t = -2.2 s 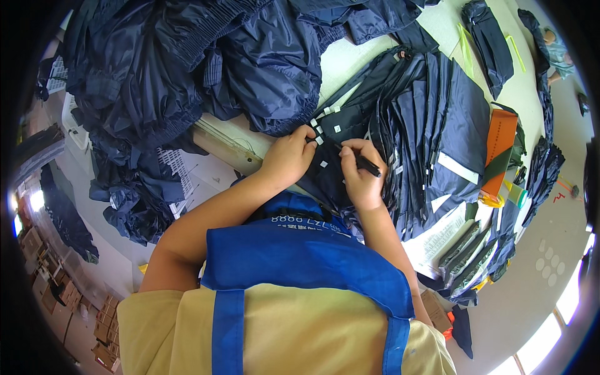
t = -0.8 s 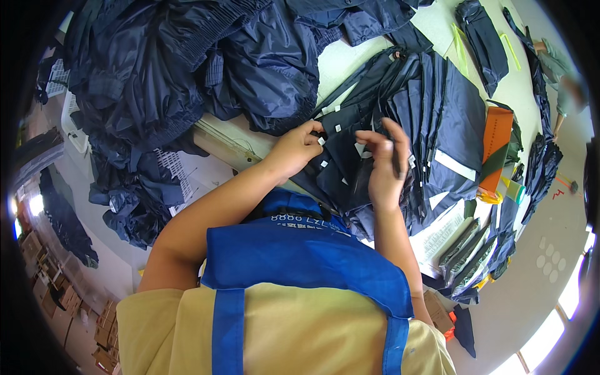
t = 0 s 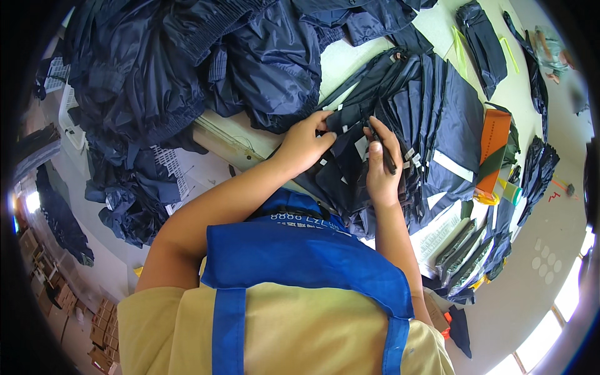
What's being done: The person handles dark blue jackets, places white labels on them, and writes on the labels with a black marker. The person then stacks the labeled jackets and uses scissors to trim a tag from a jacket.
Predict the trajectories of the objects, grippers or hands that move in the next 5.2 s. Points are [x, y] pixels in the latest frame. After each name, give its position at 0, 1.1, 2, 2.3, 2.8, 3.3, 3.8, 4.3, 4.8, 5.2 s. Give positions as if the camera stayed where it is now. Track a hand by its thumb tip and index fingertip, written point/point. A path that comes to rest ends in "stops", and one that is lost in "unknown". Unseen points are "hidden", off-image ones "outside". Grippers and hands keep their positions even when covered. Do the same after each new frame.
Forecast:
black marker: [384, 153] [397, 144] [387, 147] [382, 144] [376, 142] [375, 142] [376, 145] [384, 147] [397, 163] [387, 151]
left hand: [334, 135]/[336, 119] [350, 145]/[353, 133] [340, 124]/[335, 112] [336, 119]/[333, 117] [335, 118]/[333, 118] [334, 117]/[333, 117] [337, 117]/[336, 118] [340, 119]/[338, 118] [363, 153]/[371, 151] [309, 143]/[318, 129]
right hand: [369, 140]/[372, 123] [385, 131]/[385, 118] [369, 136]/[373, 135] [365, 132]/[369, 133] [360, 132]/[364, 132] [360, 133]/[365, 133] [361, 133]/[365, 133] [368, 135]/[374, 130] [390, 158]/[386, 135] [369, 138]/[368, 122]

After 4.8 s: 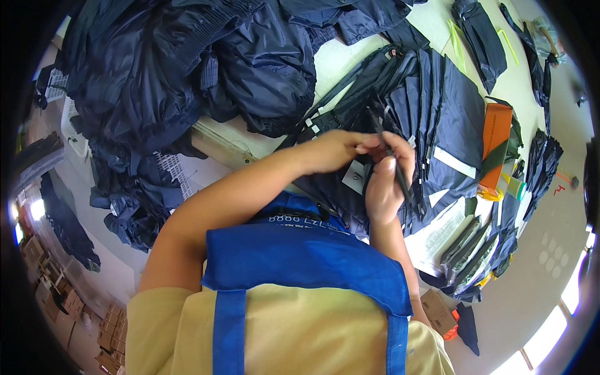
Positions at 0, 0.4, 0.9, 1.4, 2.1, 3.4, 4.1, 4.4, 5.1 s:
black marker: [394, 161] [384, 150] [394, 147] [376, 154] [321, 174] [345, 148] [366, 148] [350, 148] [344, 147]
stack of dark blue jacket panels: [414, 139] [409, 141] [410, 142] [407, 143] [400, 144] [404, 140] stops
left hand: [361, 152]/[370, 150] [306, 145]/[315, 130] [322, 171]/[344, 154] [306, 184]/[317, 174] [286, 160]/[284, 159] [310, 139]/[307, 123] [314, 139]/[307, 135] [306, 124]/[305, 125] [304, 123]/[304, 125]
right hand: [386, 157]/[382, 133] [365, 137]/[364, 121] [382, 135]/[374, 119] [351, 147]/[348, 145] [306, 173]/[310, 168] [327, 140]/[333, 139] [351, 135]/[349, 124] [334, 139]/[333, 132] [331, 139]/[329, 133]

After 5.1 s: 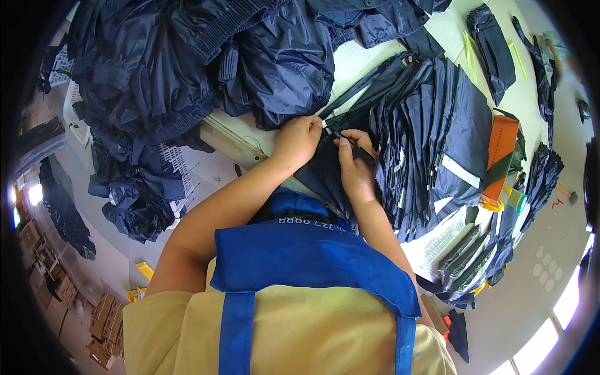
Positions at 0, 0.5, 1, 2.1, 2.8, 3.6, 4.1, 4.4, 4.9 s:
black marker: [357, 150] [357, 149] [376, 169] [370, 139] [365, 138] [391, 159] [356, 175] [356, 174] [397, 158]
left hand: [317, 122]/[317, 125] [317, 123]/[317, 125] [349, 181]/[355, 168] [332, 118]/[329, 110] [328, 111]/[327, 112] [327, 139]/[326, 129] [318, 157]/[313, 155] [318, 156]/[314, 155] [336, 155]/[336, 140]
right hand: [344, 141]/[343, 135] [345, 140]/[344, 133] [372, 167]/[363, 141] [359, 133]/[360, 127] [354, 131]/[355, 125] [367, 148]/[367, 146] [343, 169]/[346, 167] [344, 166]/[348, 164] [388, 151]/[386, 144]

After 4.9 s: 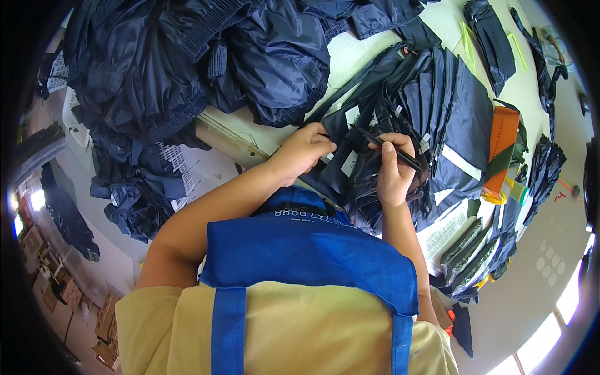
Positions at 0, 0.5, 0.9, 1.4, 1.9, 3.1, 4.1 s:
black marker: [394, 150] [380, 145] [381, 159] [404, 151] [383, 165] [360, 176] [366, 161]
left hand: [332, 148]/[332, 134] [352, 206]/[364, 186] [311, 158]/[310, 133] [351, 214]/[375, 180] [340, 202]/[352, 192] [318, 155]/[314, 158] [338, 197]/[350, 189]
right hand: [385, 143]/[383, 136] [362, 140]/[354, 132] [363, 151]/[364, 150] [398, 150]/[392, 126] [358, 156]/[353, 142] [345, 168]/[349, 165] [356, 160]/[361, 143]

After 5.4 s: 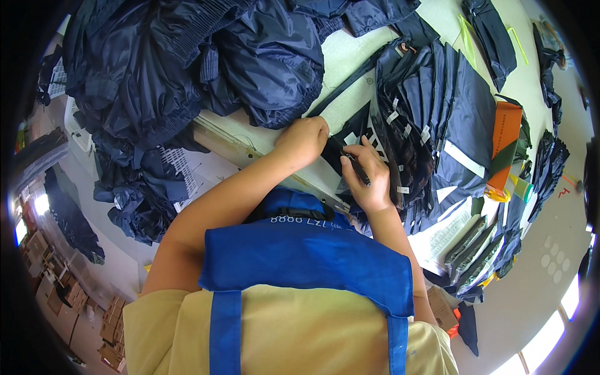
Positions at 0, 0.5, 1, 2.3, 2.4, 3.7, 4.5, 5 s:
black marker: [356, 168] [360, 167] [366, 159] [510, 222] [517, 215] hidden hidden hidden
stack of dark blue jacket panels: [427, 136] [427, 136] [429, 138] [444, 160] [447, 162] [419, 132] [410, 133] [411, 140]
left hand: [323, 130]/[321, 132] [323, 130]/[321, 132] [316, 137]/[321, 132] [359, 164]/[366, 136] [356, 146]/[361, 117] [383, 100]/[357, 74] [338, 131]/[345, 94] [364, 126]/[343, 89]
right hand: [346, 159]/[348, 152] [348, 156]/[352, 150] [355, 163]/[357, 145] [505, 201]/[499, 198] [518, 200]/[513, 195] [442, 168]/[460, 169] [448, 158]/[456, 168] [437, 172]/[442, 173]

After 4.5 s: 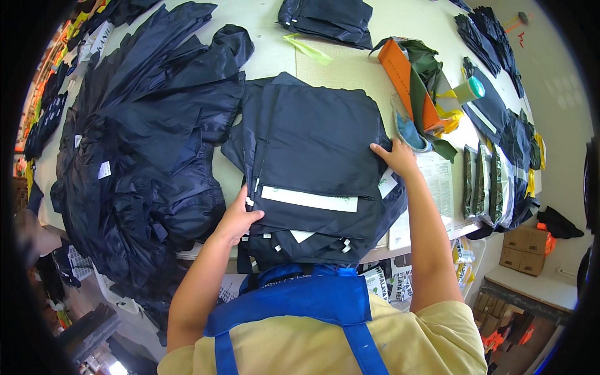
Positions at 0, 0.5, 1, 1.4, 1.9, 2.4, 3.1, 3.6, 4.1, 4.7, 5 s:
stack of dark blue jacket panels: [317, 167] [321, 172] [304, 182] [302, 180] [304, 184] [310, 145] [331, 49] [321, 46] stops
small scissors on a dark strap: hidden hidden hidden hidden hidden hidden [269, 117] [270, 118] [370, 158] [282, 151] hidden
left hand: [262, 213]/[253, 184] [271, 198]/[249, 182] [258, 199]/[257, 193] [256, 198]/[252, 191] [257, 197]/[258, 198] [239, 152]/[247, 141] [298, 52]/[293, 48] [259, 157]/[255, 140] [217, 254]/[200, 228] [236, 292]/[230, 283] [224, 295]/[219, 289]
right hand: [371, 148]/[394, 145] [371, 169]/[386, 161] [348, 194]/[367, 182] [344, 198]/[366, 182] [355, 197]/[351, 197] [398, 139]/[400, 112] [377, 46]/[388, 39] [278, 174]/[287, 158] [372, 157]/[364, 153] [296, 187]/[311, 180] [236, 284]/[236, 281]

